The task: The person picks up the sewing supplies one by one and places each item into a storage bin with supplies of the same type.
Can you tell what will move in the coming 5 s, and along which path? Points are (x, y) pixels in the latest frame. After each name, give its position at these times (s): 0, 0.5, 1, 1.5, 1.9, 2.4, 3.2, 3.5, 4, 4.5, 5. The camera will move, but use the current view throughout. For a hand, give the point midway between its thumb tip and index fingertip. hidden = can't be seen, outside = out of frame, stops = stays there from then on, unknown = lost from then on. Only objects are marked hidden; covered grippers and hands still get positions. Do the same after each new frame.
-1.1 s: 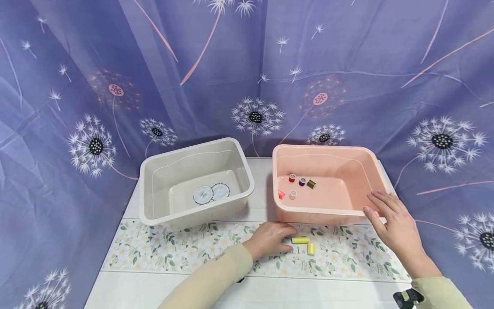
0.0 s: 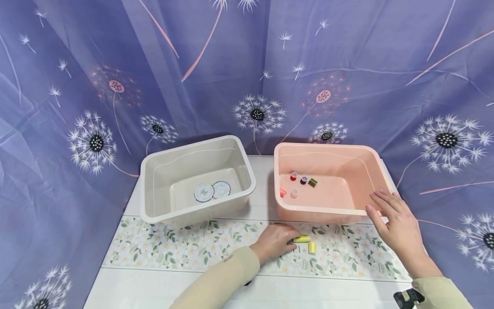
long yellow thread spool: (302, 239) (302, 241) (301, 237) (301, 237) (300, 237) (300, 230) (307, 201) (310, 190) (315, 178) (312, 172) (309, 170)
left hand: (302, 242) (302, 240) (299, 238) (299, 238) (297, 238) (297, 230) (304, 202) (308, 190) (314, 179) (310, 172) (308, 171)

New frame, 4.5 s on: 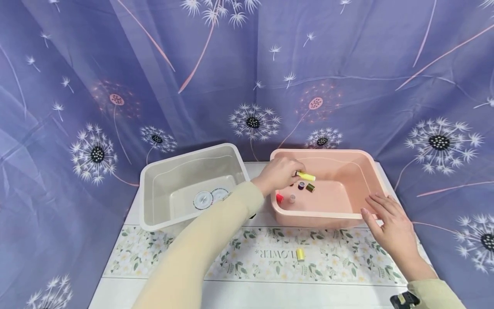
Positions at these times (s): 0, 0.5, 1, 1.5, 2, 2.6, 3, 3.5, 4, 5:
long yellow thread spool: (306, 176) (303, 175) (293, 191) stops
left hand: (305, 177) (303, 176) (304, 172) (304, 171) (308, 177) (305, 194) (299, 210) (293, 229) (295, 245) (301, 249)

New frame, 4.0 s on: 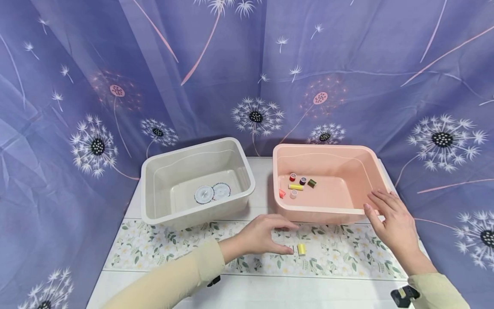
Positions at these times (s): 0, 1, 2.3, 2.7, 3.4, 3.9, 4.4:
short yellow thread spool: (301, 249) (301, 249) (301, 247) (301, 246) (298, 242) (298, 239) (297, 236)
left hand: (299, 241) (303, 244) (307, 247) (307, 247) (303, 243) (303, 241) (302, 238)

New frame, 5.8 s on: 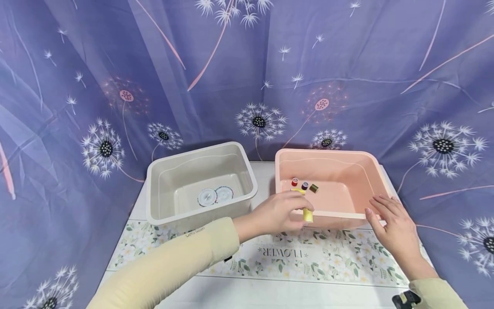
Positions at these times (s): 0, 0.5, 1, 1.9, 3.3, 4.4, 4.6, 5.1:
short yellow thread spool: (308, 215) (311, 205) (315, 194) (315, 184) (321, 177) (306, 196) stops
left hand: (312, 217) (316, 207) (320, 196) (320, 186) (324, 180) (318, 176) (315, 178) (307, 184)

